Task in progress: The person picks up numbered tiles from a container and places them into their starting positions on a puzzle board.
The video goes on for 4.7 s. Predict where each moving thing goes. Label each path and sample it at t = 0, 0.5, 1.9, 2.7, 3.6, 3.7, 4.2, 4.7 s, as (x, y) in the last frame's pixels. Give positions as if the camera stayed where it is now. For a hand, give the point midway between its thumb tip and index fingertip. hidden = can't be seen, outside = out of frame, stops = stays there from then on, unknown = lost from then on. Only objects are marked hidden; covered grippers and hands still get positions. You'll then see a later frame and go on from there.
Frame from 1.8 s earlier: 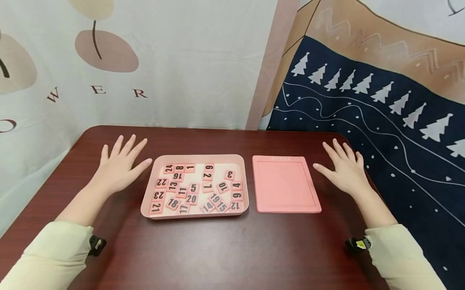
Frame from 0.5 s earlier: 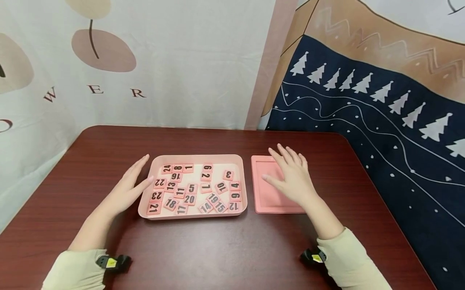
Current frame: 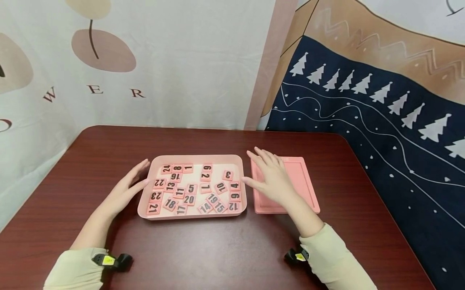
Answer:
pink tile number 1: (187, 168) (187, 168) (187, 168) (188, 168) (189, 171) (190, 171) (194, 165) (220, 159)
right hand: (238, 165) (219, 165) (183, 167) (182, 167) (184, 173) (184, 172) (188, 166) (215, 161)

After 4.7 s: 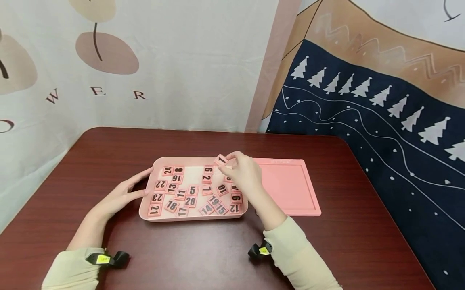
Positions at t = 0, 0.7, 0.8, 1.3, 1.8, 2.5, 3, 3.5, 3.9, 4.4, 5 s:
pink tile number 1: (222, 160) (262, 158) (266, 159) (265, 166) (264, 168) stops
right hand: (216, 163) (257, 160) (261, 161) (259, 167) (258, 170) (258, 171) (258, 169) (249, 159) (229, 167) (205, 174) (200, 179)

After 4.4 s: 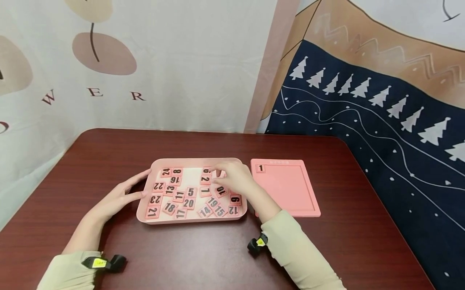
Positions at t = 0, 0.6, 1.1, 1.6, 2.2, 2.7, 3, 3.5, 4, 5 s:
pink tile number 2: (206, 180) (205, 179) (206, 180) (207, 182) (236, 178) (262, 179) (269, 182) (270, 182) (269, 180) (270, 170)
right hand: (204, 176) (198, 180) (200, 182) (201, 183) (230, 180) (256, 181) (264, 182) (265, 181) (266, 184) (266, 169)

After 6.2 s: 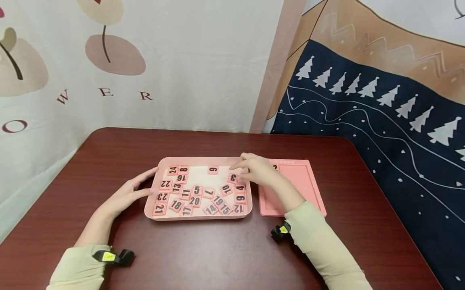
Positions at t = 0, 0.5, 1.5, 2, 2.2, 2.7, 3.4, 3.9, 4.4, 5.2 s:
pink tile number 3: (233, 178) (233, 178) (235, 171) (251, 167) (265, 166) (283, 166) stops
right hand: (227, 175) (225, 178) (227, 173) (244, 168) (258, 166) (277, 168) (281, 171) (282, 172) (281, 167) (237, 180)

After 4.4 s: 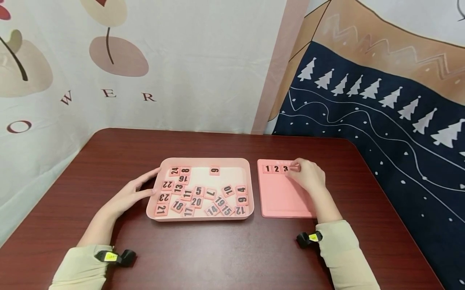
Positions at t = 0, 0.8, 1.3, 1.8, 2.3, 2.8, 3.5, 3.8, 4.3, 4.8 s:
pink tile number 4: (241, 189) (241, 189) (241, 189) (241, 189) (241, 189) (241, 184) (246, 177) (260, 173) (283, 168) (297, 169)
right hand: (282, 169) (239, 181) (232, 188) (233, 192) (233, 192) (232, 188) (236, 178) (250, 173) (275, 167) (290, 167)

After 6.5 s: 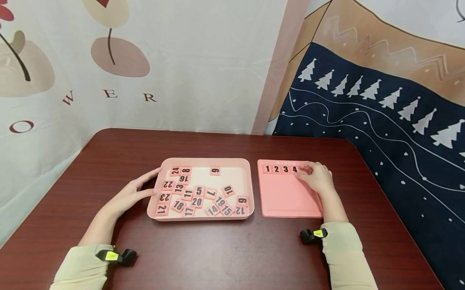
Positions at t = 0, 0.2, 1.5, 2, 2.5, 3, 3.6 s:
right hand: (293, 170) (292, 166) (231, 185) (207, 188) (198, 190) stops

